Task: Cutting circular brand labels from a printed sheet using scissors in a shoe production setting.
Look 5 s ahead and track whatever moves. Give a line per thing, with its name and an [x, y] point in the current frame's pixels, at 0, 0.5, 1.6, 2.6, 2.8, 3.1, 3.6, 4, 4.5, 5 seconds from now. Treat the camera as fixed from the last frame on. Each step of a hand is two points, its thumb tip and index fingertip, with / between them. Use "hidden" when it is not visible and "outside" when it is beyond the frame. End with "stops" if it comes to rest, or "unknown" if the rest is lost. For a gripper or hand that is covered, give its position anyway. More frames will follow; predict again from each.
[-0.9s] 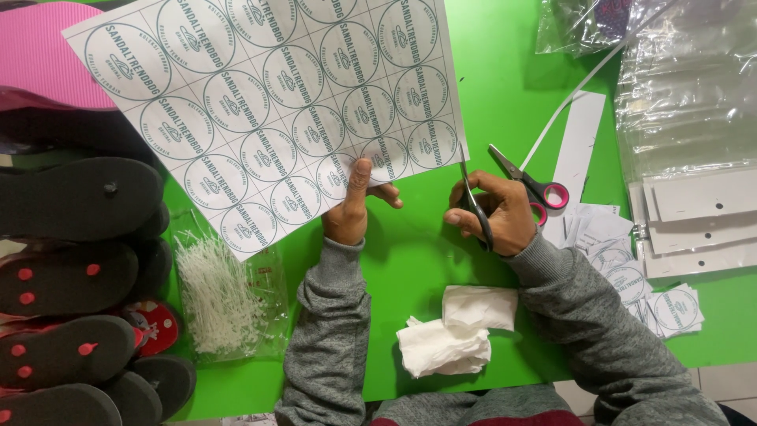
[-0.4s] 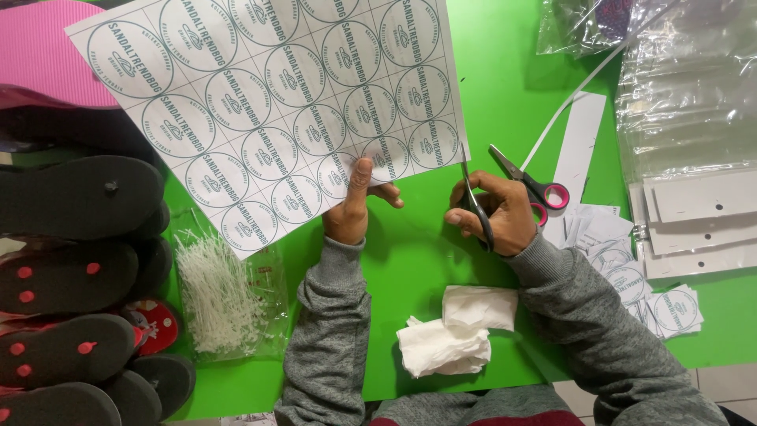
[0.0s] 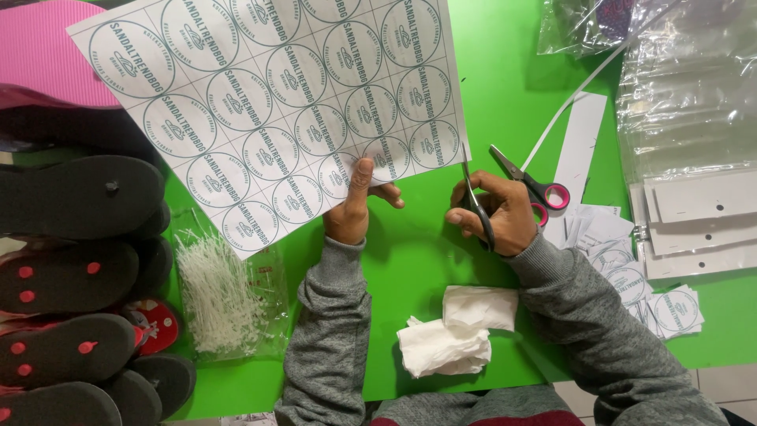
printed sheet of circular labels: [291, 103] [291, 104] [298, 104] [299, 104] [309, 106] [310, 106] [309, 105] [311, 105] [318, 110] [317, 108]
left hand: [362, 168]/[381, 179] [363, 168]/[380, 175] [370, 183]/[382, 180] [371, 178]/[384, 178] [374, 177]/[390, 181] [373, 174]/[392, 183] [374, 175]/[391, 190] [376, 182]/[392, 193] [381, 179]/[397, 190] [385, 173]/[402, 183]
right hand: [444, 213]/[454, 199] [447, 210]/[456, 199] [447, 212]/[456, 198] [448, 207]/[458, 200] [449, 208]/[460, 198] [450, 206]/[460, 195] [451, 204]/[462, 198] stops

